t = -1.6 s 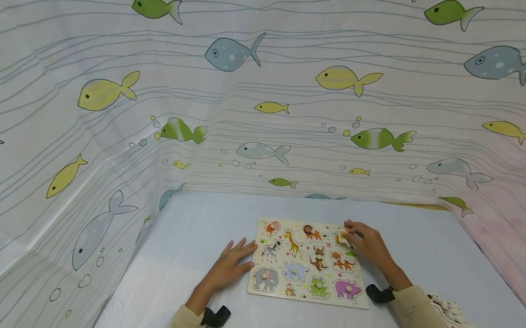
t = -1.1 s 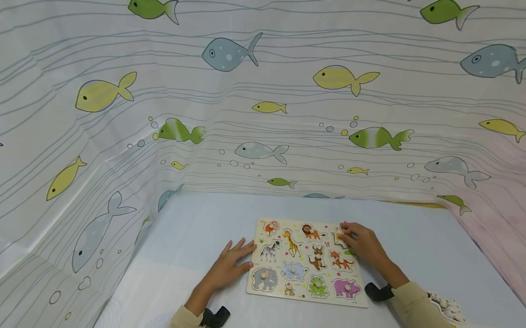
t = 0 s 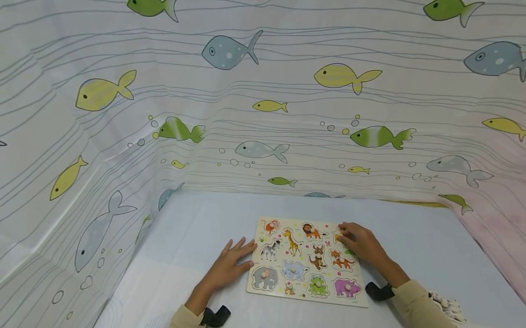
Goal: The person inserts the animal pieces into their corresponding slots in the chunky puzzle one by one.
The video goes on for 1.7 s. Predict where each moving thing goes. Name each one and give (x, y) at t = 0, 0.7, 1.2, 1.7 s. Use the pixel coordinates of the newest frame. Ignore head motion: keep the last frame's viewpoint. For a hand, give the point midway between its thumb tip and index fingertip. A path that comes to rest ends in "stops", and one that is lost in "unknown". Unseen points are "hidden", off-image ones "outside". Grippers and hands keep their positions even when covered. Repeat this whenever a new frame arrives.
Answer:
right hand: (336, 238) (345, 227) (374, 235) (410, 252)

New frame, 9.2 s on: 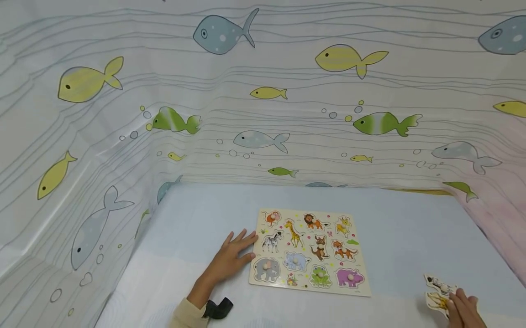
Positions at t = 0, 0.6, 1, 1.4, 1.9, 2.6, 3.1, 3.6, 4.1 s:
giraffe puzzle piece: (440, 302) (404, 271) (373, 258) (348, 249) (325, 241) (304, 237) (295, 236) stops
right hand: (451, 293) (407, 261) (370, 251) (343, 241) (319, 235) (297, 231) (286, 231) stops

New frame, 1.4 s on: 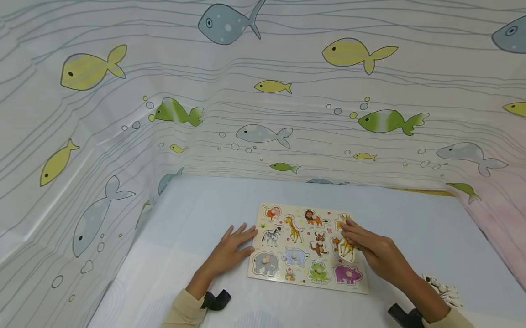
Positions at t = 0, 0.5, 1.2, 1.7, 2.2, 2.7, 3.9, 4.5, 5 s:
giraffe puzzle piece: (348, 247) (325, 238) (304, 233) (295, 232) stops
right hand: (343, 239) (319, 232) (298, 227) (286, 226) (285, 225) (283, 227) (287, 219) (356, 220) (415, 244)

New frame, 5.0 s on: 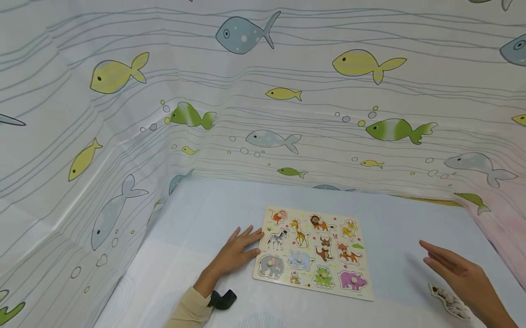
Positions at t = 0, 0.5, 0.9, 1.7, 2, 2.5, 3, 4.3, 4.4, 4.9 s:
zebra puzzle piece: (450, 302) (450, 302) (450, 302) (449, 300) (449, 301) (449, 301) (450, 298) (327, 248) (323, 247) (302, 238)
right hand: (421, 251) (457, 282) (446, 289) (441, 295) (439, 294) (443, 298) (443, 291) (322, 239) (316, 236) (298, 237)

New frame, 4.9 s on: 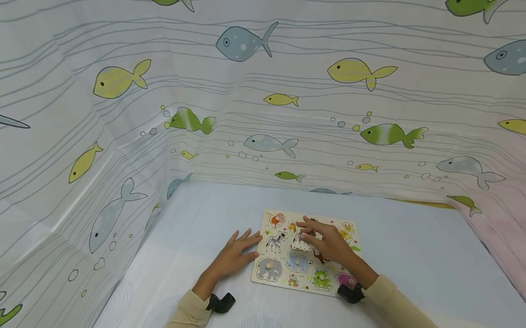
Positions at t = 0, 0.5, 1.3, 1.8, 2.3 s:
zebra puzzle piece: (302, 239) (287, 237) (274, 238) (273, 242) (274, 242)
right hand: (297, 239) (284, 236) (270, 231) (268, 238) (268, 240)

